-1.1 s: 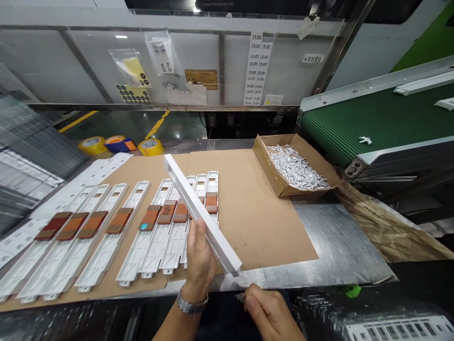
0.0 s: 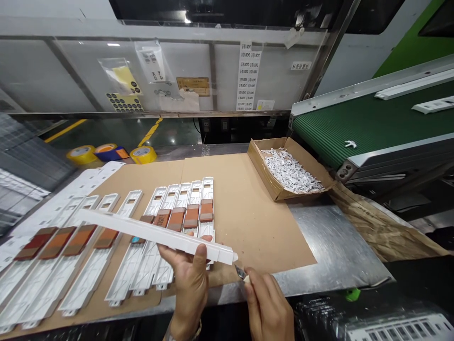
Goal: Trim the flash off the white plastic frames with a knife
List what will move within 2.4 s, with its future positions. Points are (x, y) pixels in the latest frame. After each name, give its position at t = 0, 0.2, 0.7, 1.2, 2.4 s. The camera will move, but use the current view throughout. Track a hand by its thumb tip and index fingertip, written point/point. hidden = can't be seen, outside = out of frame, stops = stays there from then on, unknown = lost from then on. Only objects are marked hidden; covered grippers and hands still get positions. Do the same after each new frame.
long white ribbed plastic frame: (157, 236) (153, 235) (153, 236) (151, 238) (241, 236)
trimming knife with pale handle: (245, 278) (246, 277) (245, 277) (252, 268) (266, 222)
left hand: (202, 241)/(169, 231) (203, 242)/(164, 233) (203, 242)/(162, 233) (202, 241)/(162, 232) (241, 253)/(241, 230)
right hand: (249, 287)/(243, 269) (249, 285)/(244, 268) (247, 285)/(242, 268) (254, 278)/(250, 262) (268, 223)/(264, 223)

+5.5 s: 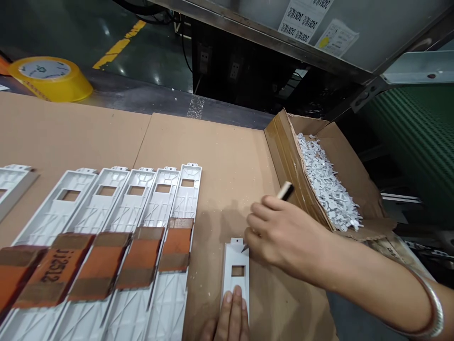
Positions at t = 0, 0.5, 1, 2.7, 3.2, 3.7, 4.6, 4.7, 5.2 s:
long white ribbed plastic frame: hidden (242, 315) (256, 323) outside hidden hidden hidden hidden hidden
trimming knife with pale handle: (273, 207) (337, 302) outside hidden hidden hidden hidden outside hidden
right hand: (252, 233)/(261, 247) (335, 310)/(322, 293) outside/(386, 326) unknown

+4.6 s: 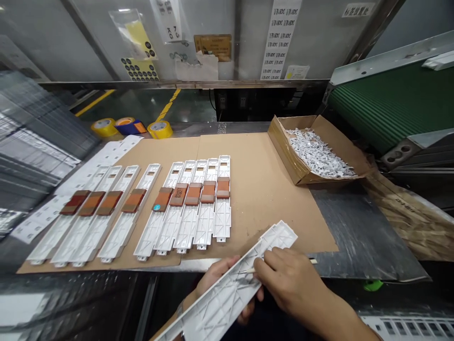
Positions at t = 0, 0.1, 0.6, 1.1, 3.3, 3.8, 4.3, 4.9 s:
long white ribbed plastic frame: (228, 296) (227, 298) (223, 304) (219, 304) (127, 228) (140, 218) (149, 223) (136, 228)
trimming knife with pale handle: (273, 271) (269, 271) (264, 272) (262, 272) hidden hidden hidden (224, 204)
orange taped block with blue sticker: (162, 199) (162, 199) (162, 199) (162, 199) (160, 198) (158, 193) (133, 214) (133, 233)
left hand: (238, 253)/(262, 297) (237, 257)/(262, 304) (242, 262)/(260, 312) (238, 262)/(256, 311) (118, 222)/(134, 216) (130, 214)/(150, 210) (133, 221)/(146, 212) (127, 241)/(143, 215)
right hand: (260, 267)/(264, 277) (258, 270)/(262, 279) (255, 271)/(257, 279) (253, 271)/(253, 277) (161, 210)/(159, 187) (154, 204)/(161, 196) (150, 225)/(131, 191) (160, 241)/(126, 212)

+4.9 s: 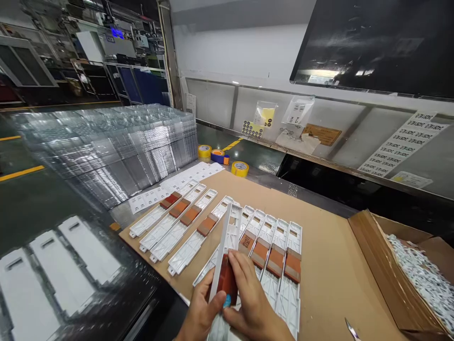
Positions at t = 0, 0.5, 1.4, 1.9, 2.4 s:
long white ribbed plastic frame: (226, 275) (227, 279) (225, 264) (215, 255) (208, 241)
orange taped block with blue sticker: (227, 281) (228, 290) (220, 269) (221, 240) (213, 227)
left hand: (223, 288)/(228, 259) (227, 298)/(231, 268) (217, 273)/(215, 257) (213, 226)/(217, 223) (210, 242)/(214, 227)
right hand: (234, 302)/(230, 257) (228, 312)/(233, 264) (240, 241)/(232, 241) unknown

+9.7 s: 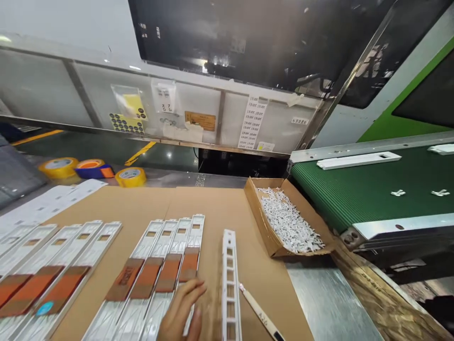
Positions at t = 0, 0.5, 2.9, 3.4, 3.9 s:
trimming knife with pale handle: (261, 314) hidden (245, 279) (250, 260) (239, 251)
white plastic frame with ladder-like openings: (230, 289) (223, 309) hidden hidden (227, 318)
left hand: (193, 307)/(206, 287) outside/(234, 312) unknown

